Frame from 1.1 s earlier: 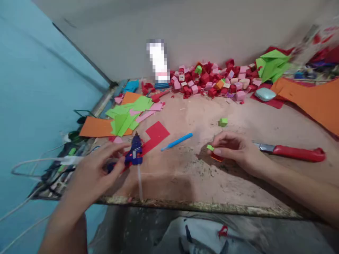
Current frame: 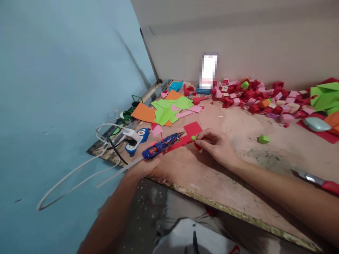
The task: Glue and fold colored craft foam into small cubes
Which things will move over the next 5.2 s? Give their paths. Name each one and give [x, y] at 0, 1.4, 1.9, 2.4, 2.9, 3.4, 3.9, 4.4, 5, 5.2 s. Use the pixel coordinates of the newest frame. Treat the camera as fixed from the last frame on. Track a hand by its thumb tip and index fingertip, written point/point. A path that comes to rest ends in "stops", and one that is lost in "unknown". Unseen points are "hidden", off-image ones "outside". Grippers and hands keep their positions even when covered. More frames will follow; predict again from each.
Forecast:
blue hot glue gun: [162, 145] [162, 154] [161, 152] [167, 147] [172, 143] [178, 143] [176, 145] stops
orange foam cube with green tab: [198, 146] [197, 148] [197, 148] [199, 146] [242, 143] [298, 145] [316, 140] [306, 154] [291, 158] [291, 159]
small green foam cube: [264, 140] [264, 140] [264, 140] [264, 140] [264, 140] [264, 140] [266, 138] [261, 141] [261, 147] [261, 148]
left hand: [163, 152]/[165, 152] [164, 159]/[167, 154] [162, 158]/[163, 157] unknown
right hand: [195, 141]/[198, 141] [196, 146]/[197, 148] [196, 145]/[197, 147] [196, 143]/[199, 144] [238, 135]/[240, 136] [299, 134]/[307, 134] [315, 133]/[326, 131] [289, 150]/[290, 150] [279, 156]/[274, 154] [277, 156]/[275, 155]

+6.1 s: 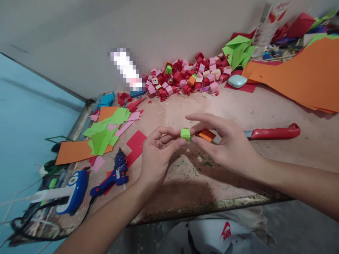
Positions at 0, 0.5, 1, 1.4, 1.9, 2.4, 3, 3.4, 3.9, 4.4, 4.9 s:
orange foam cube with green tab: [206, 135] [193, 139] [190, 139] [185, 137] [187, 135] [187, 136] [185, 133] [184, 136] [184, 141] stops
small green foam cube: [185, 134] [182, 130] [180, 130] [179, 128] [181, 133] [182, 136] [183, 132] [187, 139] [189, 139] [189, 139] [188, 142]
left hand: [187, 140]/[177, 134] [179, 134]/[175, 130] [177, 134]/[173, 130] [176, 132]/[173, 128] [181, 139]/[178, 134] [180, 138]/[183, 132] [180, 138]/[184, 133] [182, 140]/[180, 143] [186, 146]/[190, 135] [187, 145]/[192, 136] [180, 143]/[192, 138]
right hand: [195, 138]/[184, 119] [191, 141]/[183, 112] [189, 146]/[184, 109] [185, 146]/[183, 121] [187, 141]/[184, 118] [187, 143]/[185, 127] [188, 138]/[187, 126] [184, 147]/[182, 129] [185, 142]/[182, 127] [184, 143]/[181, 139] [186, 140]/[181, 133]

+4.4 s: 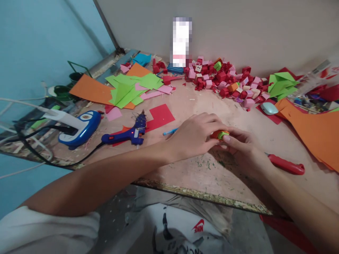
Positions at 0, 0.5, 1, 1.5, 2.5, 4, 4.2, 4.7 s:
orange foam cube with green tab: [220, 135] [220, 135] [222, 122] [215, 123] [212, 124] [211, 128] [211, 129] [212, 131]
left hand: [220, 138]/[230, 133] [215, 134]/[227, 135] [216, 129]/[225, 123] [197, 122]/[199, 121] [198, 129]/[195, 126] [210, 135]/[213, 124] [210, 137]/[214, 125] [210, 134]/[215, 128]
right hand: [222, 136]/[217, 131] [225, 134]/[217, 126] [219, 127]/[219, 118] [216, 129]/[215, 114] [214, 129]/[211, 124] [210, 138]/[213, 125] [211, 136]/[212, 125] [213, 136]/[209, 127]

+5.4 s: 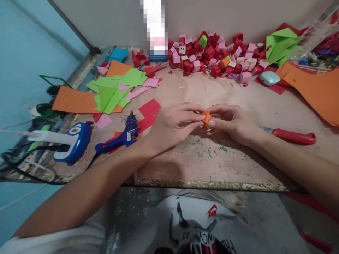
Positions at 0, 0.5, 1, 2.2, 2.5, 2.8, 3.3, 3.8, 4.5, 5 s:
left hand: [203, 122]/[208, 121] [204, 125]/[210, 123] [205, 124]/[210, 122] [200, 122]/[203, 121] [200, 123]/[205, 123] [201, 126]/[208, 124] [208, 131]/[196, 134] [209, 181]/[197, 180] [203, 194]/[200, 194] [196, 214]/[177, 208]
right hand: [208, 123]/[203, 115] [206, 124]/[201, 117] [207, 124]/[202, 114] [202, 125]/[198, 107] [202, 129]/[197, 115] [215, 125]/[202, 114] [213, 125]/[203, 121] [214, 139]/[196, 128] [160, 203]/[162, 211] unknown

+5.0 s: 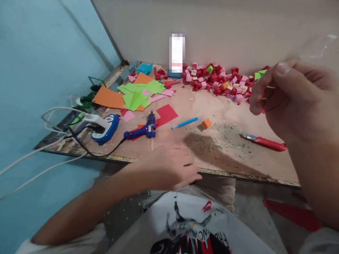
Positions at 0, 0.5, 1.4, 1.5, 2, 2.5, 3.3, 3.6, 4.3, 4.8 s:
green foam strip: hidden hidden hidden hidden hidden hidden [214, 116] [213, 120] [211, 127] [210, 129]
left hand: [199, 178]/[186, 176] [221, 235]/[221, 224] [217, 214]/[216, 192] [217, 215]/[217, 194] [171, 89]/[167, 84] unknown
right hand: [265, 72]/[265, 90] [217, 110]/[213, 102] [206, 113]/[200, 106] [207, 114]/[201, 107] [213, 117]/[208, 112] [213, 123]/[207, 121] [221, 115]/[210, 120] [217, 117]/[209, 123] [209, 124]/[211, 130] [210, 123]/[209, 131]

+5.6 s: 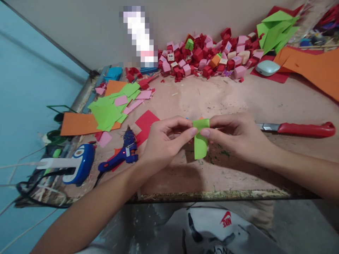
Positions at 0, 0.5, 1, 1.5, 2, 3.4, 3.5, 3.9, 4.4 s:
green foam strip: [201, 138] [199, 151] [186, 129] [198, 129] [177, 99] [191, 119] [191, 117] [199, 117] [200, 116]
left hand: [200, 130]/[196, 132] [205, 138]/[202, 137] [177, 110]/[174, 115] [189, 116]/[184, 119] [160, 96]/[157, 103] [183, 112]/[179, 110] [186, 115]/[181, 108] [194, 125]/[184, 107] [193, 124]/[191, 123]
right hand: [198, 132]/[199, 141] [193, 144]/[207, 156] [201, 136]/[206, 150] [201, 127]/[201, 133] [196, 137]/[199, 145] [200, 127]/[197, 115] [202, 123]/[198, 118] [206, 113]/[210, 124] [207, 115]/[208, 122]

